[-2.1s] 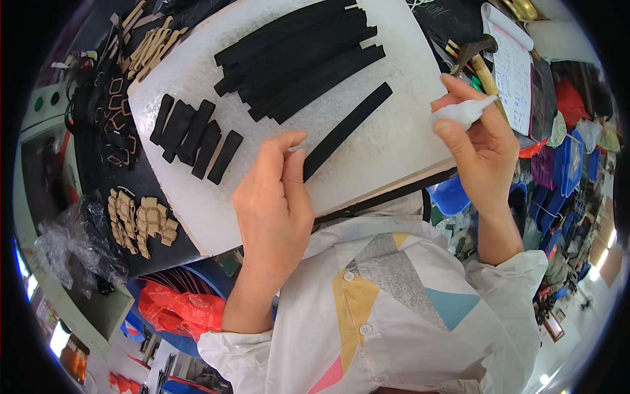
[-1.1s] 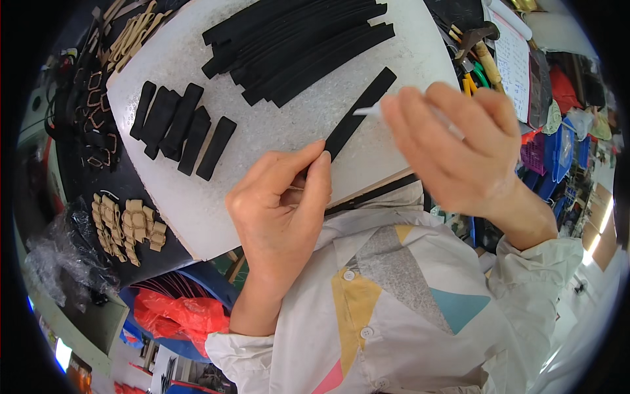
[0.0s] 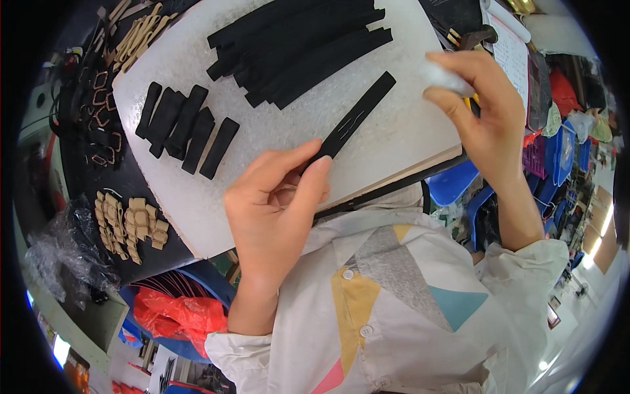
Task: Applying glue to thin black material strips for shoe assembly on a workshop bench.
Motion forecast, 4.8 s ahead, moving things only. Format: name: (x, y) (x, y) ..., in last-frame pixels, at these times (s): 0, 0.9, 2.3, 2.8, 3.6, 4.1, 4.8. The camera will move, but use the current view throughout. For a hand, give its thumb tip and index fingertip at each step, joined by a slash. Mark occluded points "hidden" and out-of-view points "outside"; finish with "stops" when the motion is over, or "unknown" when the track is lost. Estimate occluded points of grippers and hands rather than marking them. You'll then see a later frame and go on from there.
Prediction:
small white glue bottle: (445, 79) (439, 50) (439, 50) (439, 50) (450, 57) (470, 81) (475, 99)
thin black strip: (352, 120) (344, 150) (345, 153) (348, 152) (274, 150) (220, 152) (220, 152)
thin black strip: (333, 62) (333, 62) (333, 62) (333, 62) (334, 65) (356, 73) (359, 73)
left hand: (323, 167)/(317, 146) (322, 169)/(326, 152) (328, 188)/(327, 157) (334, 189)/(337, 160) (277, 115)/(289, 83) (287, 92)/(296, 79) (316, 102)/(323, 80)
right hand: (431, 96)/(431, 66) (374, 164)/(373, 143) (377, 171)/(369, 148) (381, 170)/(367, 150) (421, 72)/(429, 41) (444, 93)/(449, 59) (452, 114)/(456, 75)

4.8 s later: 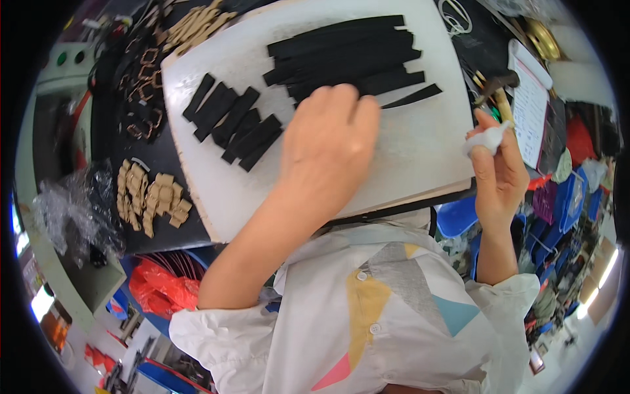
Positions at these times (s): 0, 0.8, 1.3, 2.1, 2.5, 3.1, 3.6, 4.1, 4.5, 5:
small white glue bottle: (486, 140) (396, 147) (409, 139) (462, 98) stops
thin black strip: (394, 103) (374, 138) (372, 139) (384, 162) (370, 157) (366, 160) (366, 160) (363, 163) (363, 160) (320, 151)
left hand: (354, 121)/(363, 104) (344, 173)/(343, 163) (341, 172)/(342, 161) (333, 192)/(334, 169) (343, 167)/(354, 160) (335, 193)/(356, 164) (338, 192)/(356, 164) (347, 203)/(352, 171) (342, 191)/(351, 165) (322, 121)/(332, 96)
right hand: (466, 151)/(475, 117) (419, 172)/(401, 144) (428, 169)/(412, 138) (428, 146)/(426, 125) (398, 171)/(396, 156) (405, 175)/(376, 153) (403, 174)/(373, 155) (390, 183)/(381, 156) (401, 167)/(391, 155) (437, 106)/(454, 72)

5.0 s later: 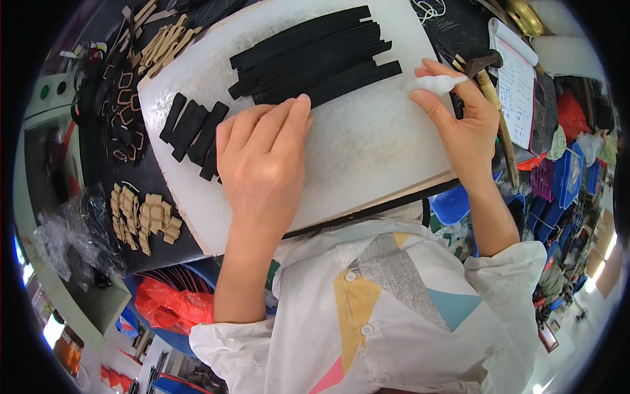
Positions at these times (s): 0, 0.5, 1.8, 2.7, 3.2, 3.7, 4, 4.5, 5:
small white glue bottle: (435, 85) (455, 123) (442, 101) (440, 81) stops
thin black strip: (296, 158) (246, 156) stops
thin black strip: (345, 84) (366, 138) (358, 143) (350, 165) stops
left hand: (292, 128)/(298, 101) (322, 167)/(322, 154) (328, 183)/(324, 167) (325, 174)/(327, 168) (320, 195)/(339, 170) (321, 197)/(338, 171) (326, 197)/(337, 173) (336, 195)/(335, 169) (327, 193)/(339, 173)
right hand: (412, 97)/(427, 59) (435, 132)/(442, 104) (435, 115)/(429, 85) (377, 167)/(374, 154) (385, 184)/(362, 158) (381, 190)/(362, 157) (381, 192)/(363, 160) (380, 188)/(365, 163) (388, 173)/(369, 157)

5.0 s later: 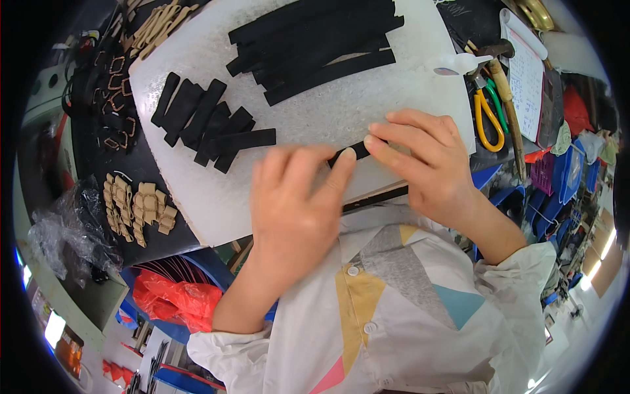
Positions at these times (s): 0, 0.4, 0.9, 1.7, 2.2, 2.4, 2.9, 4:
small white glue bottle: (458, 64) (458, 64) (475, 76) (420, 134) (408, 128) (397, 145) (419, 121) (449, 51)
thin black strip: (355, 152) hidden hidden (218, 124) stops
thin black strip: (329, 73) (329, 73) (336, 71) (368, 131) (369, 132) (370, 133) (370, 134) (369, 150)
left hand: (332, 180)/(346, 159) (261, 134)/(252, 113) (274, 102)/(292, 81) (332, 175)/(330, 156) (335, 171)/(333, 157) (336, 170)/(335, 155) (334, 170)/(333, 154) (311, 185)/(303, 166)
right hand: (397, 159)/(378, 142) (452, 79)/(479, 51) (442, 79)/(451, 52) (443, 156)/(431, 123) (431, 167)/(412, 132) (427, 173)/(408, 140) (439, 159)/(424, 120) (421, 117)/(412, 108)

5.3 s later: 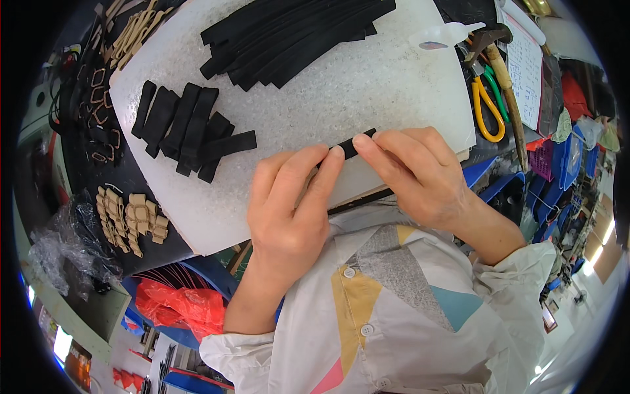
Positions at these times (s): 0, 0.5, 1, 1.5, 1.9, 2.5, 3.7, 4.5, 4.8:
small white glue bottle: (443, 35) (443, 35) (443, 35) (444, 33) (484, 65) (480, 96) (388, 130) (391, 131) (398, 122)
thin black strip: (349, 147) (348, 153) (257, 124) hidden hidden hidden hidden hidden hidden
thin black strip: hidden hidden hidden hidden (340, 76) (347, 73) (360, 121) stops
thin black strip: hidden hidden hidden hidden (329, 74) (335, 68) (342, 78) stops
left hand: (317, 187)/(335, 151) (333, 189)/(336, 154) (264, 181)/(253, 157) (269, 93)/(280, 61) (295, 147)/(299, 110) (288, 108)/(285, 92) (327, 166)/(324, 157) stops
right hand: (390, 164)/(360, 141) (381, 173)/(364, 147) (421, 132)/(395, 113) (416, 49)/(431, 11) (449, 68)/(458, 41) (441, 105)/(454, 69) (420, 157)/(396, 126) (426, 163)/(405, 126) (428, 157)/(409, 116)

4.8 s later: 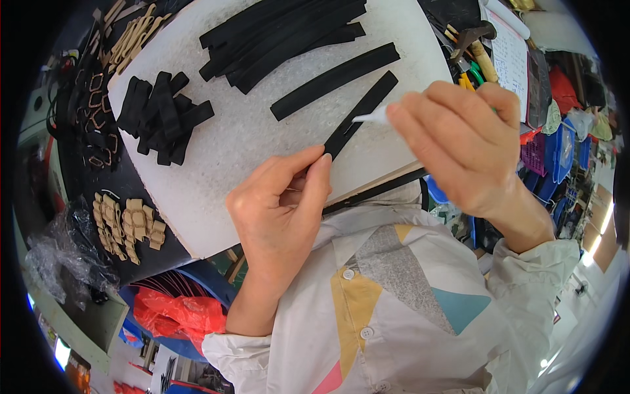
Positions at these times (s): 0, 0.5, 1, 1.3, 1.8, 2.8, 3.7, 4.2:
small white glue bottle: (390, 115) (438, 9) (413, 5) (413, 5) (413, 5) (413, 5) (413, 5) (430, 3)
thin black strip: (354, 119) (355, 120) (359, 148) (341, 146) (343, 145) (341, 146) (261, 137) (210, 139)
thin black strip: (334, 78) (334, 78) (334, 78) (334, 78) (334, 78) (334, 78) (334, 78) (331, 65)
left hand: (321, 164)/(319, 154) (319, 170)/(314, 152) (298, 188)/(296, 166) (308, 157)/(307, 147) (316, 179)/(330, 152) (324, 186)/(326, 150) (247, 163)/(233, 146) (280, 119)/(283, 90)
right hand: (420, 149)/(399, 110) (428, 27)/(429, 2) (409, 99)/(389, 93) (365, 148)/(366, 128) (380, 164)/(357, 136) (378, 173)/(358, 138) (429, 76)/(428, 55) (419, 21)/outside

